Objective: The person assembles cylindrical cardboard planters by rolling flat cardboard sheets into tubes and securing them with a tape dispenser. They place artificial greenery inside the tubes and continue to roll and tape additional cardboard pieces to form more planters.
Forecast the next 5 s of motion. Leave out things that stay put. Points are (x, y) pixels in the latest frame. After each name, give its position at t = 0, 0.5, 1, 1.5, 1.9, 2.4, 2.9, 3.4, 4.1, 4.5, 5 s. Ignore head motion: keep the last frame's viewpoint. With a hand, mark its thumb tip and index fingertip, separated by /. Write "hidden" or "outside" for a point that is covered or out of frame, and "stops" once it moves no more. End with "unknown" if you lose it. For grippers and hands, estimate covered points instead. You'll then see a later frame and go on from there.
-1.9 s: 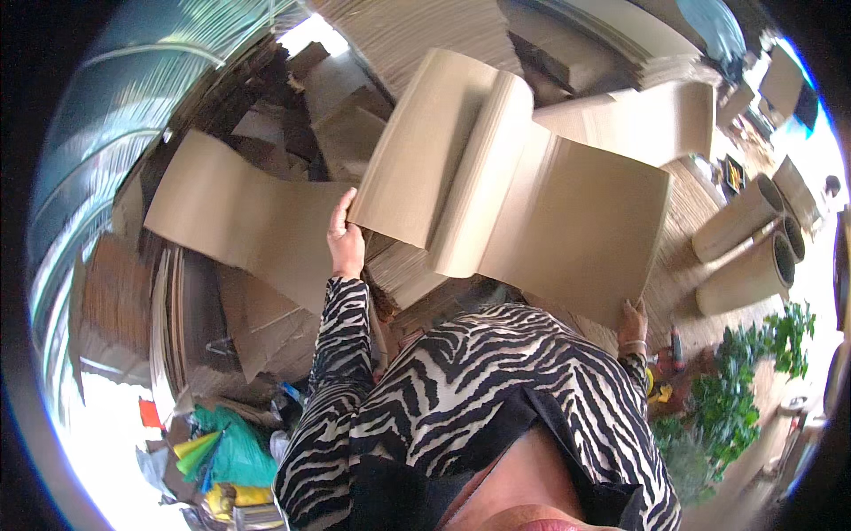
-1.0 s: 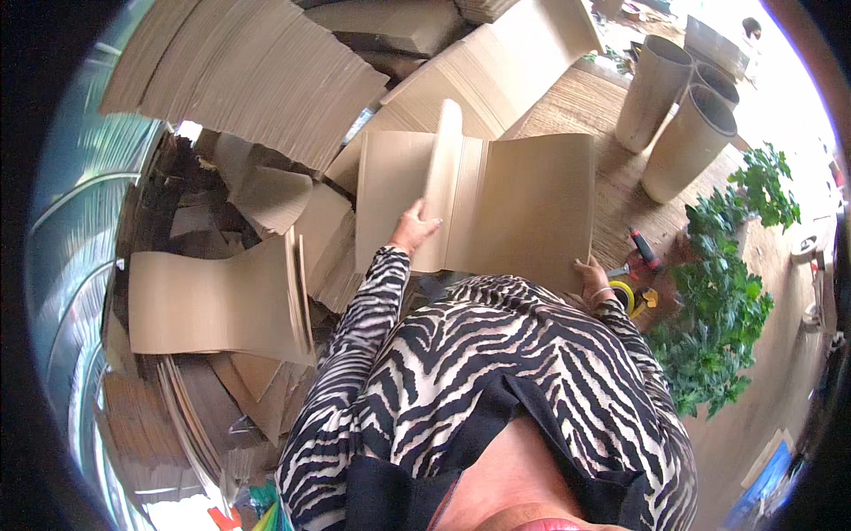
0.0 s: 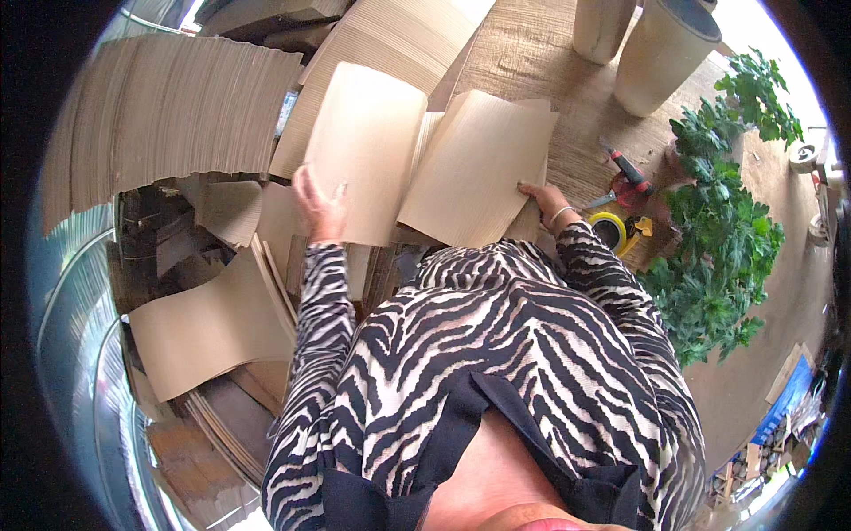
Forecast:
stack of corrugated cardboard sheets: (425, 166) (414, 159) (397, 76) (474, 16) (499, 43) (498, 26) stops
cardboard tube planter: (665, 56) (665, 56) (665, 56) (665, 56) (665, 56) (665, 56) (665, 56) (665, 56) (665, 56) (690, 38) (707, 50)
left hand: (347, 188)/(315, 165) (315, 184)/(303, 180) (282, 81)/(275, 65) outside (455, 119)/(460, 95) (428, 129)/(434, 118) (424, 188)/(427, 181) (408, 195)/(412, 190) (440, 176)/(442, 169) (444, 172)/(448, 164) (449, 177)/(452, 170)
right hand: (517, 185)/(518, 184) (525, 180)/(533, 168) (497, 177)/(496, 175) (475, 167)/(478, 169) (546, 195)/(552, 193) (718, 35)/(733, 52) (719, 22)/(720, 16) (705, 10)/(715, 10) (701, 55)/(702, 36) (713, 41)/(726, 44) outside

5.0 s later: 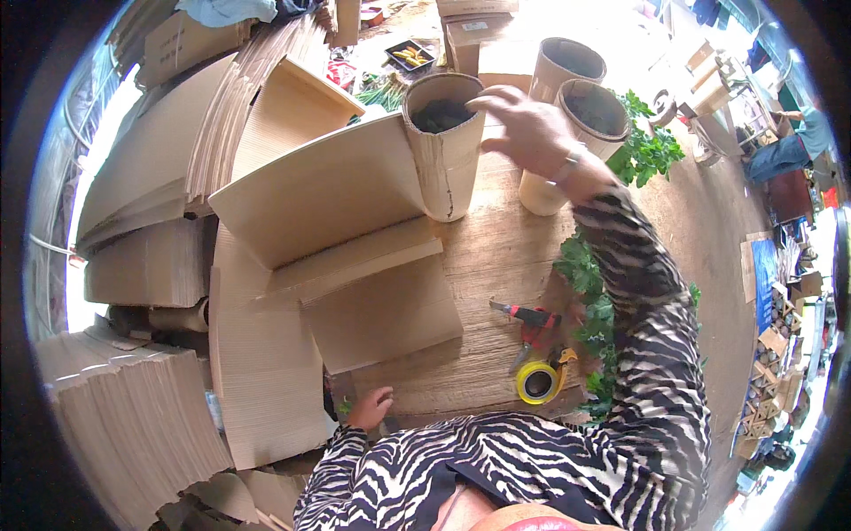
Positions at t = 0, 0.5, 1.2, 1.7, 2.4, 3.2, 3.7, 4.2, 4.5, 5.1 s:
stack of corrugated cardboard sheets: (352, 246) (352, 246) (373, 239) (383, 233) (400, 127) stops
single corrugated cardboard sheet: hidden hidden hidden hidden (393, 253) (412, 343) (426, 355) (423, 312) (417, 314) (425, 335)
cardboard tube planter: (444, 143) (483, 106) (508, 87) stops
left hand: (391, 400)/(389, 389) (369, 391)/(365, 377) (372, 384)/(361, 369) (366, 363)/(364, 358) (365, 310)/(374, 304) (292, 395)/(294, 392) (362, 337)/(355, 332) (306, 248)/(298, 243) (350, 294)/(327, 279) (423, 348)/(407, 315)
right hand: (490, 143)/(482, 109) (498, 90)/(507, 78) (422, 188)/(452, 162) (428, 189)/(440, 151) (495, 293)/(486, 263) (492, 407)/(479, 399) (512, 417)/(508, 406) (486, 368)/(493, 361) (479, 394)/(484, 396) (485, 406)/(493, 412)

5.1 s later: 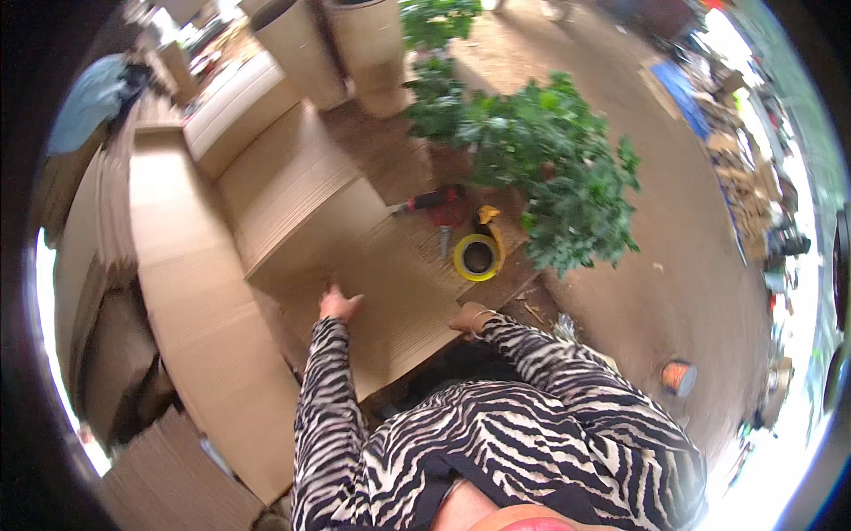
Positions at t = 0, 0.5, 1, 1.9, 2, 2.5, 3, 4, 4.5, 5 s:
single corrugated cardboard sheet: (356, 285) (362, 281) (340, 255) (347, 238) (348, 230) (330, 231) (336, 230) (336, 215) (364, 216) (367, 215)
leafy green plant with wrapped pot: (439, 21) (439, 21) (439, 21) (439, 21) (439, 21) (475, 28) (479, 26) outside (371, 117) (373, 215)
left hand: (361, 298)/(333, 278) (366, 281)/(326, 264) (341, 270)/(307, 259) (337, 213)/(308, 212) (339, 205)/(309, 205) (336, 226)/(308, 224) (341, 231)/(312, 227) (342, 204)/(317, 204) (349, 218)/(337, 207) (367, 303)/(367, 308)
right hand: (453, 323)/(466, 326) (382, 181)/(390, 177) (345, 163)/(332, 145) (471, 29)/(473, 32) (484, 52)/(487, 54) (481, 73)/(486, 77) (478, 81)/(484, 84) (470, 24)/(475, 20) (423, 142)/(418, 142) (425, 217)/(421, 199)

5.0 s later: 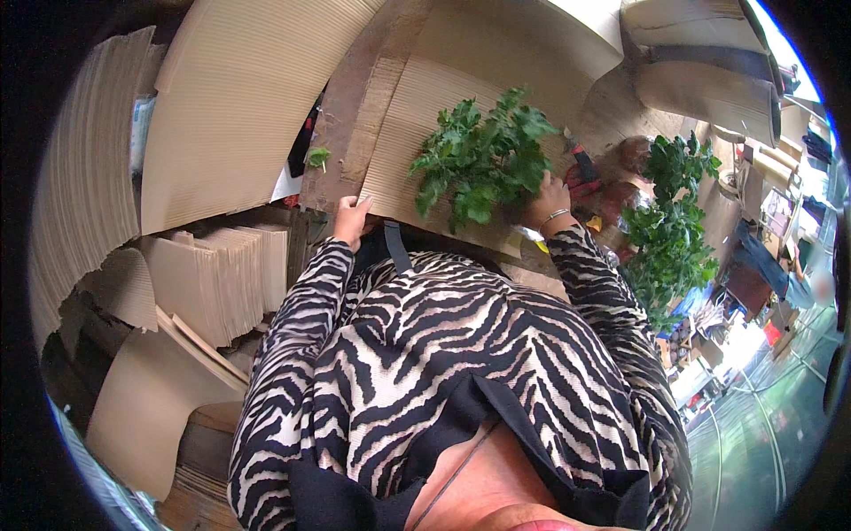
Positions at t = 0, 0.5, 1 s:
single corrugated cardboard sheet: (465, 113) (481, 116) (435, 130)
leafy green plant with wrapped pot: (485, 162) (495, 144) (440, 166)
left hand: (367, 197)/(360, 194) (375, 178)/(373, 172) (321, 176)/(323, 176)
right hand: (515, 209)/(529, 183) (532, 187)/(558, 167) (493, 199)/(524, 174)

